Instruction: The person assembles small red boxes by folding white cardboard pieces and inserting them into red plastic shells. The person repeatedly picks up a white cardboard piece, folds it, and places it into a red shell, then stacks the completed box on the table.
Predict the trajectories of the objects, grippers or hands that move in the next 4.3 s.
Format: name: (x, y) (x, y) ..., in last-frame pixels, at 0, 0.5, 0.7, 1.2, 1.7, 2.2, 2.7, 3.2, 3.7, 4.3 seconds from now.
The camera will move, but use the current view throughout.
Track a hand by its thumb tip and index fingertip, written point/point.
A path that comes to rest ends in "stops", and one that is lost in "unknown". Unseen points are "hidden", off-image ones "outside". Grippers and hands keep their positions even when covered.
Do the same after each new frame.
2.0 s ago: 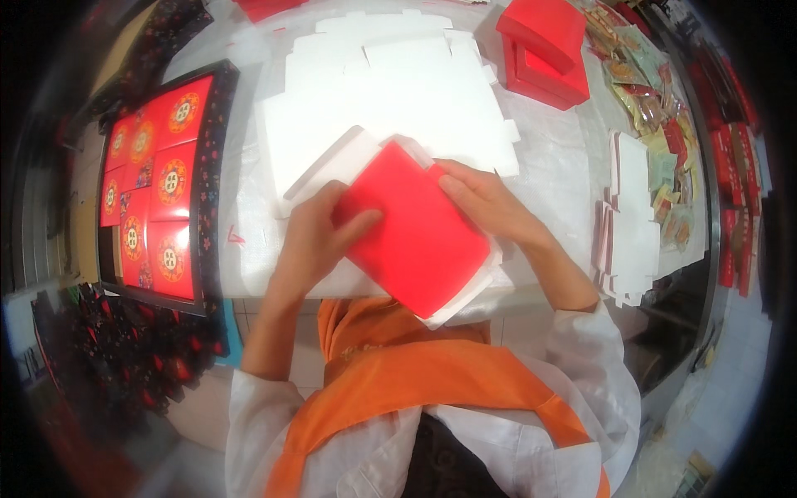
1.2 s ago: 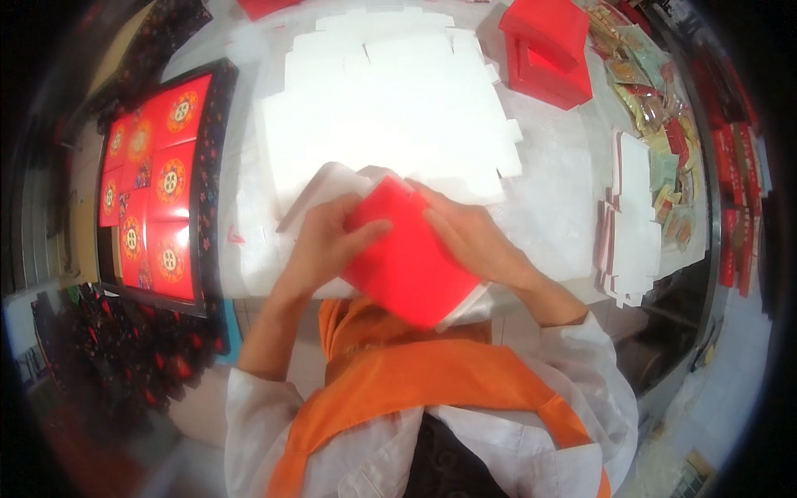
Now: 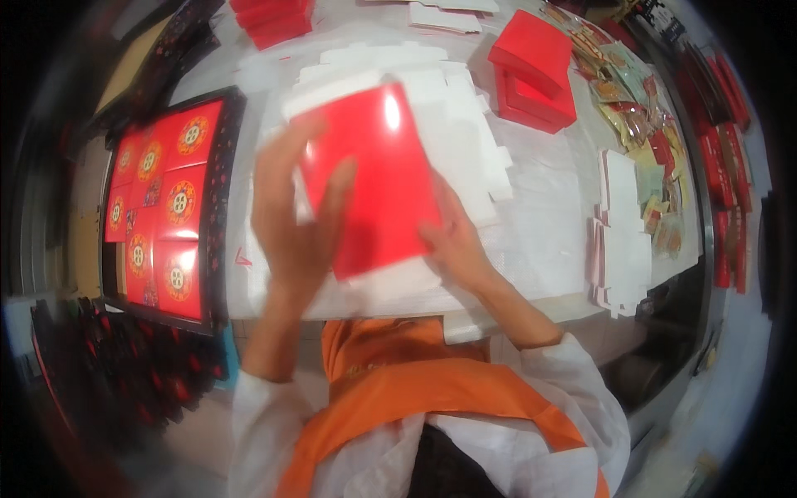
red cardboard box: (367, 181) (319, 156) (318, 159) (323, 160) (345, 162) (407, 272) (408, 307) (406, 300) (408, 305) (362, 245)
left hand: (349, 172)/(334, 141) (391, 223)/(369, 194) (387, 222)/(360, 193) (391, 224)/(366, 195) (398, 235)/(394, 221) (350, 315)/(344, 291) (361, 268)/(355, 262) (369, 256)/(365, 244) (362, 258)/(359, 268) (302, 214)/(291, 177)
right hand: (420, 222)/(430, 174) (406, 218)/(402, 171) (411, 207)/(399, 174) (410, 207)/(406, 169) (406, 225)/(414, 173) (452, 241)/(466, 191) (453, 246)/(439, 242) (449, 236)/(442, 229) (449, 239)/(442, 247) (571, 178)/(580, 162)

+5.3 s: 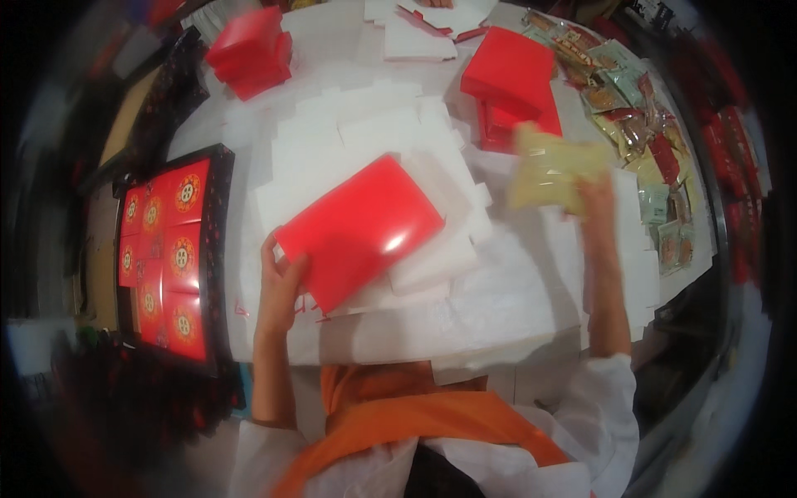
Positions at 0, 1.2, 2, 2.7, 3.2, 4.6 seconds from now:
red cardboard box: (361, 230) (412, 306) (391, 327) (387, 328) (397, 343) (544, 73)
left hand: (305, 254)/(282, 232) (377, 332)/(351, 300) (360, 318)/(335, 290) (360, 313)/(338, 290) (359, 319)/(358, 314) (476, 52)/(484, 64)
right hand: (579, 184)/(583, 160) (456, 274)/(456, 244) (424, 304)/(424, 304) (425, 306)/(435, 287) (427, 300)/(423, 302) (569, 63)/(563, 60)

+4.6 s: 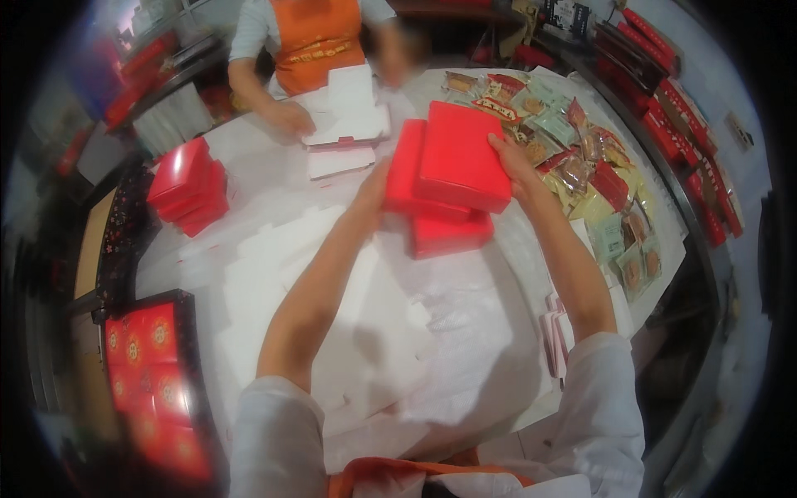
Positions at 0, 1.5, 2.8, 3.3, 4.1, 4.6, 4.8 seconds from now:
red and white cardboard box blank: (336, 336) (319, 339) (368, 404) (380, 429) (376, 437) stops
closed red cardboard box: (411, 174) (453, 200) stops
left hand: (390, 157)/(403, 162) (256, 372)/(238, 361) (285, 445)/(257, 394) (343, 426)/(331, 415) (346, 432)/(343, 421) (342, 431)/(340, 427) (341, 432)/(339, 427)
right hand: (489, 133)/(484, 128) (368, 371)/(352, 336) (421, 360)/(411, 343) (393, 401)/(381, 392) (371, 416)/(361, 403) stops

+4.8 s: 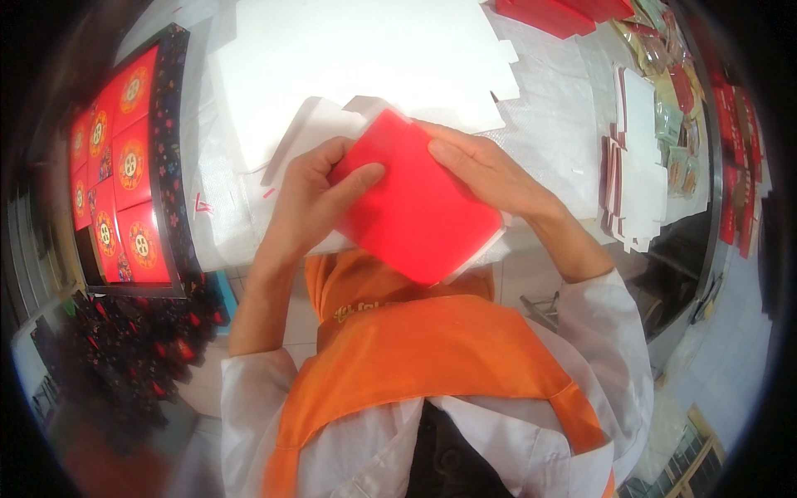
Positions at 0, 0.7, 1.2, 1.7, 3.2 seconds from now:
red and white cardboard box blank: (413, 197) (412, 198) (412, 201) (405, 192) (312, 82)
left hand: (379, 168)/(372, 167) (376, 169)/(371, 168) (381, 166)/(373, 165) (362, 148)/(355, 146) (384, 152)/(369, 128)
right hand: (435, 146)/(407, 132) (435, 149)/(410, 134) (438, 161)/(408, 125) (446, 185)/(417, 126) (418, 129)/(409, 89)

